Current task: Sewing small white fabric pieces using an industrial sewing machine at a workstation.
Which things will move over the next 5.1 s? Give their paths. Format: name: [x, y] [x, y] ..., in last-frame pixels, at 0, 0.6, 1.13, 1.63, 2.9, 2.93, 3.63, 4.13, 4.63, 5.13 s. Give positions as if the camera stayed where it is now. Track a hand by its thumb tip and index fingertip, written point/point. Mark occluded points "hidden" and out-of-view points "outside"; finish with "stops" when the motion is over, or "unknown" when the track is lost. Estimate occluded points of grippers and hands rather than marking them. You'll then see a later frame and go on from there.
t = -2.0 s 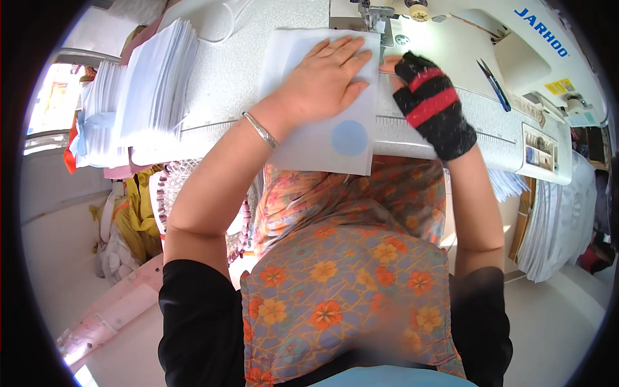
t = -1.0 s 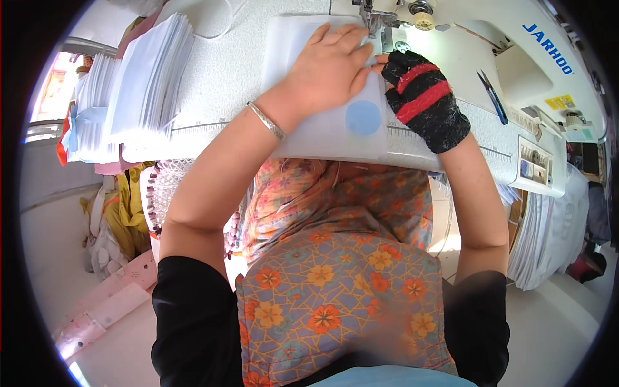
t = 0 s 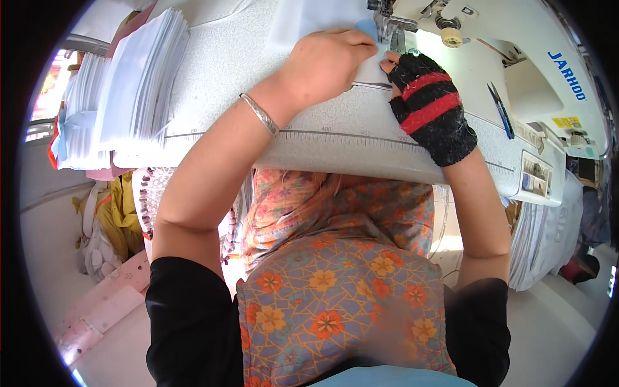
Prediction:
white fabric piece with blue circle: [321, 17] [324, 8] [309, 9] [304, 80] [302, 36] [303, 34] [324, 102] [347, 108] [349, 78] [346, 34]
left hand: [354, 58]/[374, 49] [353, 53]/[374, 42] [355, 53]/[367, 41] [364, 87]/[374, 66] [358, 52]/[371, 40] [358, 52]/[371, 41] [349, 60]/[355, 51] [370, 103]/[374, 62] [365, 81]/[373, 60] [359, 61]/[373, 48]

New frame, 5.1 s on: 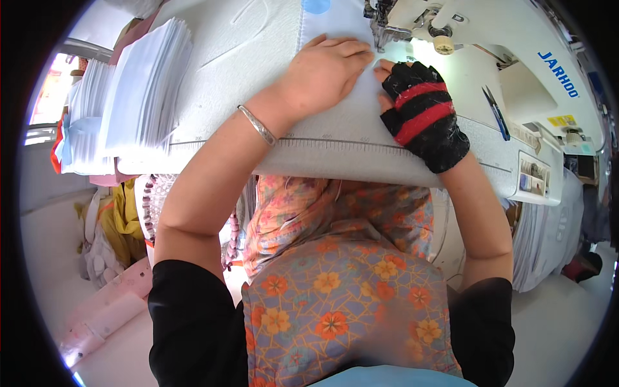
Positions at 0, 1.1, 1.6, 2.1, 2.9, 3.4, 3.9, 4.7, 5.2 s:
white fabric piece with blue circle: [343, 44] [313, 40] [314, 38] [310, 17] outside outside outside [139, 213] [193, 214]
left hand: [356, 69]/[370, 57] [363, 86]/[367, 63] [363, 90]/[373, 71] [355, 60]/[364, 47] outside outside unknown
right hand: [387, 97]/[379, 73] [388, 91]/[380, 65] [392, 91]/[384, 70] [391, 85]/[383, 67] [396, 93]/[385, 73] [384, 113]/[373, 84] [386, 87]/[377, 72] [406, 69]/[394, 59] [420, 69]/[408, 63]

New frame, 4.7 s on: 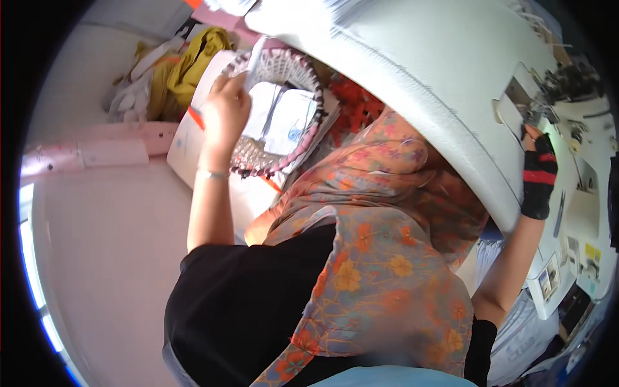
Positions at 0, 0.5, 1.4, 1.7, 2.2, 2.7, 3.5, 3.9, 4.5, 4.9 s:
white fabric piece with blue circle: [255, 60] [284, 108] [295, 123] [295, 123] [295, 123] hidden hidden hidden hidden hidden
white fabric piece with faint print: hidden hidden outside outside [452, 43] [466, 117] [461, 116] [466, 116] [477, 113] [483, 102]
left hand: [241, 92]/[245, 77] [290, 88]/[289, 82] outside outside [455, 69]/[475, 60] [498, 132]/[506, 123] [503, 121]/[512, 115] [509, 124]/[519, 110] [498, 129]/[510, 125] [493, 149]/[508, 140]
right hand: [529, 138]/[526, 125] [534, 145]/[530, 134] [526, 141]/[523, 130] [525, 140]/[523, 130] [521, 146]/[521, 137] [500, 165]/[502, 146] [514, 156]/[514, 136] [515, 143]/[518, 125] [515, 151]/[514, 131] [515, 150]/[515, 132]

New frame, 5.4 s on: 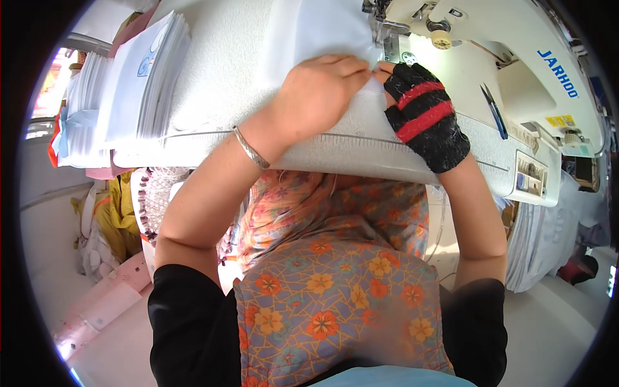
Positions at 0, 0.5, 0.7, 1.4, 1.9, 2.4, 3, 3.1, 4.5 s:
white fabric piece with faint print: [324, 44] [315, 18] [313, 18] [306, 80] [307, 77] [303, 43] [302, 33] [303, 32] [349, 94]
left hand: [346, 88]/[365, 76] [343, 52]/[364, 45] [346, 50]/[359, 42] [355, 74]/[369, 54] [354, 80]/[368, 67] [342, 62]/[364, 52] [345, 53]/[366, 43] [344, 53]/[366, 43] [365, 96]/[367, 59]

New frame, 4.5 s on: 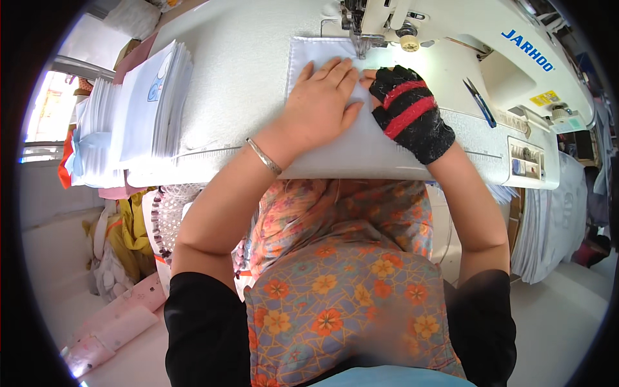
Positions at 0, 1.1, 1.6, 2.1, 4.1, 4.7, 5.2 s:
white fabric piece with faint print: [340, 104] [307, 48] [291, 53] [298, 45] [184, 235] stops
left hand: [355, 105]/[353, 71] [337, 76]/[352, 61] [345, 93]/[353, 73] [346, 87]/[359, 72] [188, 203]/[177, 196] [311, 5]/outside [163, 100]/[148, 90]
right hand: [376, 101]/[367, 81] [368, 102]/[362, 75] [375, 94]/[366, 73] [375, 94]/[367, 74] [391, 78]/[382, 69] [377, 85]/[366, 79] [379, 92]/[369, 83]

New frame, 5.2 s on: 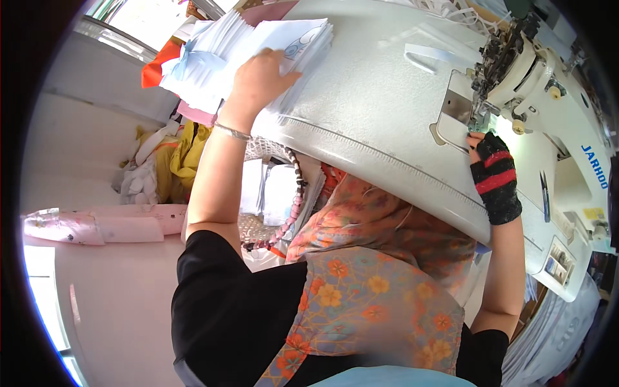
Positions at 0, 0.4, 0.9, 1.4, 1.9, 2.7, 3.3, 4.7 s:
white fabric piece with blue cartoon print: [279, 53] [276, 52] [326, 57] [422, 155] [419, 155] [421, 152] [424, 149] [432, 149]
left hand: [297, 63]/[286, 47] [280, 61]/[279, 57] [342, 70]/[358, 57] [448, 156]/[445, 148] [446, 148]/[462, 142] [454, 142]/[467, 121] [437, 123]/[440, 105] [422, 212]/[445, 194]
right hand: [474, 152]/[470, 142] [475, 146]/[471, 140] [477, 149]/[472, 142] [460, 186]/[454, 166] [459, 185]/[457, 168] [474, 163]/[468, 144] [476, 166]/[465, 148] [459, 213]/[457, 210]

